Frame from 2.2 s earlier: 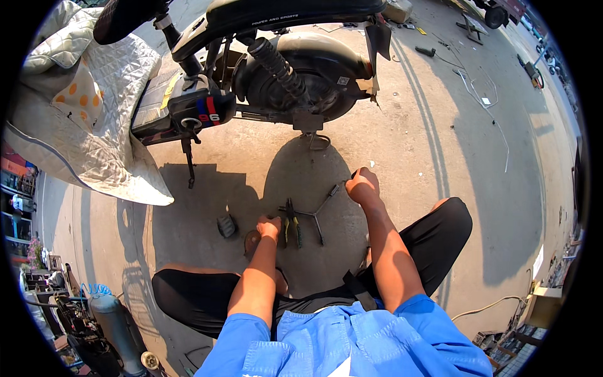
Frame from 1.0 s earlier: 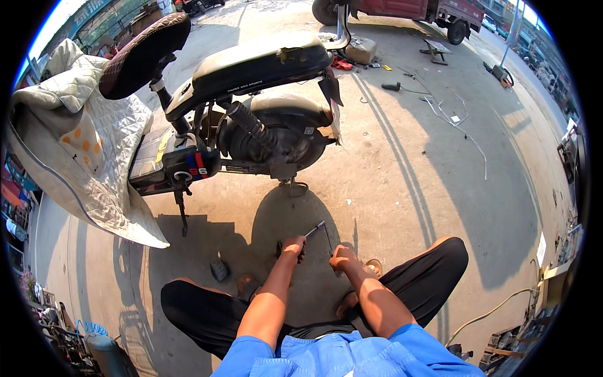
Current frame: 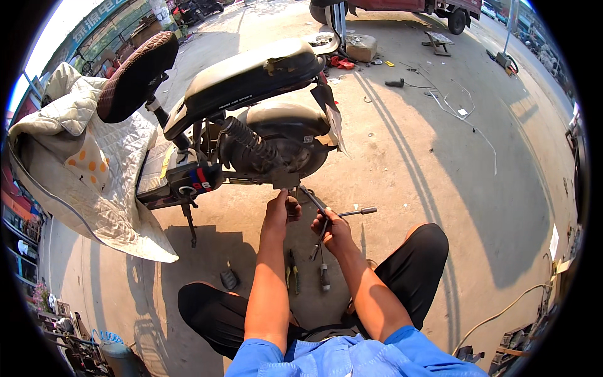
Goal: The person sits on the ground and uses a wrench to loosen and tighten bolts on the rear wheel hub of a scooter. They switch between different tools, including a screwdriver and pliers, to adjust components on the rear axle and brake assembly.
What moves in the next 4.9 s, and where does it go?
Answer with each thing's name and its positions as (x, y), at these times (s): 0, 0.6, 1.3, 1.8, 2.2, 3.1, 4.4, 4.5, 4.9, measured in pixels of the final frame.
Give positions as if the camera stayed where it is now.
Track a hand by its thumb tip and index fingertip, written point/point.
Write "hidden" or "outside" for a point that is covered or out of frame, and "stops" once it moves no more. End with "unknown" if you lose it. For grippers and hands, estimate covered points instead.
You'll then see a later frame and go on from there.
Y-shaped socket wrench: (329, 215) (293, 204) (291, 205) (287, 204) stops
left hand: (286, 190)/(296, 206) (281, 216)/(276, 230) (277, 213)/(270, 226) (274, 207)/(264, 219) (270, 203)/(261, 218) (284, 211)/(289, 222) (287, 198)/(289, 200) (286, 195)/(287, 198) (276, 215)/(278, 217)
right hand: (329, 209)/(322, 212) (320, 198)/(311, 200) (325, 211)/(322, 214) (316, 214)/(314, 222) (316, 216)/(316, 227) (286, 208)/(298, 212) (298, 216)/(291, 211) (296, 213)/(291, 209) (283, 201)/(286, 205)

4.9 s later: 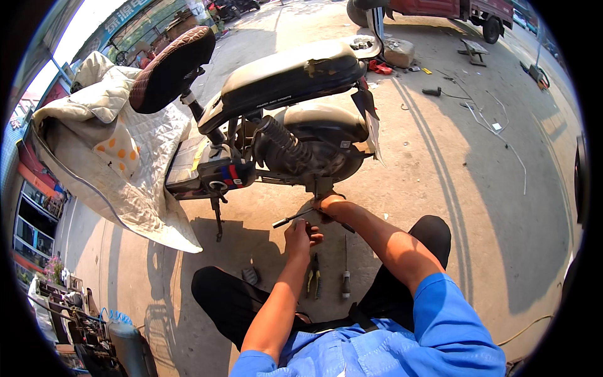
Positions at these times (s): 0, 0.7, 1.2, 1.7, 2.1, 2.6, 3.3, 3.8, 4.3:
left hand: (303, 220)/(305, 222) (309, 212)/(319, 210) (310, 205)/(316, 201) (308, 215)/(311, 214) (326, 224)/(308, 215) (312, 210)/(313, 217) (316, 210)/(319, 207) (324, 216)/(314, 216) (299, 209)/(310, 210)

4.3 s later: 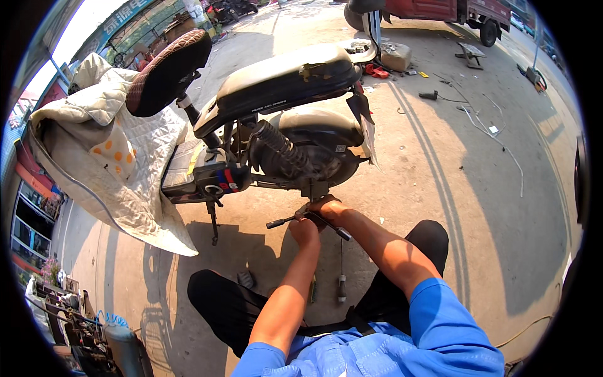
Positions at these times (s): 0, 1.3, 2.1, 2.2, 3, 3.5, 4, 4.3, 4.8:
left hand: (298, 212)/(308, 214) (309, 211)/(310, 211) (307, 210)/(308, 212) (307, 210)/(308, 212) (297, 211)/(315, 215) (304, 215)/(307, 215) (316, 217)/(316, 224) (313, 214)/(321, 213) (306, 231)/(308, 229)

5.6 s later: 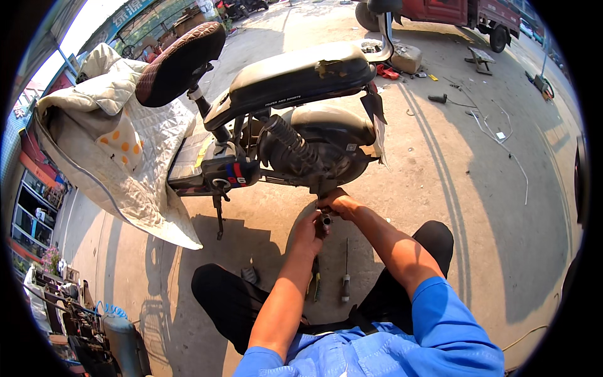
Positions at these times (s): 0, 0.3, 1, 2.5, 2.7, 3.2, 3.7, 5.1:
Y-shaped socket wrench: (323, 217) (313, 211) (317, 215) (314, 214) (316, 213) (302, 215) (304, 216) (314, 211)
left hand: (318, 212)/(321, 215) (295, 219)/(309, 216) (318, 229)/(313, 222) (318, 222)/(318, 230) (317, 222)/(315, 228) (311, 217)/(321, 217) (313, 224)/(321, 225) (310, 203)/(311, 207)
right hand: (316, 204)/(318, 206) (313, 203)/(315, 208) (314, 207)/(314, 209) (313, 208)/(312, 210) (314, 209)/(311, 211) (295, 220)/(292, 205) (280, 213)/(287, 216) (327, 228)/(320, 223)

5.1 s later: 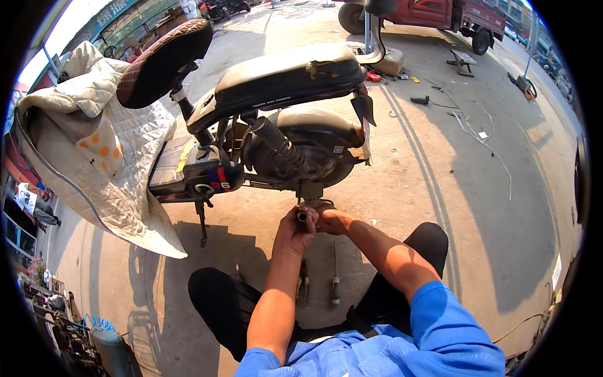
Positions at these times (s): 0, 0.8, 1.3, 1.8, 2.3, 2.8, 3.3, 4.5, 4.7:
left hand: (298, 206)/(300, 211) (300, 230)/(288, 219) (297, 221)/(296, 221) (296, 214)/(303, 214) (293, 214)/(295, 216) (301, 227)/(289, 219) (294, 213)/(303, 217) (299, 218)/(307, 224) (295, 211)/(306, 214)
right hand: (315, 231)/(308, 227) (296, 210)/(296, 215) (293, 206)/(292, 212) (301, 206)/(307, 213) (296, 211)/(296, 218) (294, 209)/(299, 216) (296, 206)/(303, 212) (293, 206)/(298, 209) (293, 205)/(297, 206)

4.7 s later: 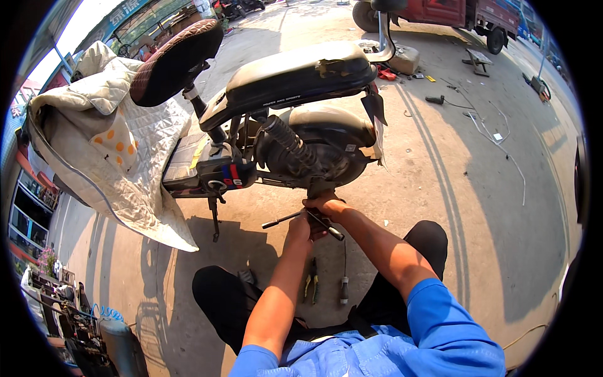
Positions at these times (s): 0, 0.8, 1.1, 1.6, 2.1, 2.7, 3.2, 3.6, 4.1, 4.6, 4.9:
left hand: (306, 209)/(317, 212) (308, 224)/(302, 219) (308, 218)/(312, 221) (308, 215)/(315, 217) (299, 223)/(305, 224) (315, 222)/(320, 227) (297, 218)/(304, 219) (306, 227)/(298, 223) (315, 220)/(318, 224) (304, 215)/(306, 218) (305, 222)/(310, 225)

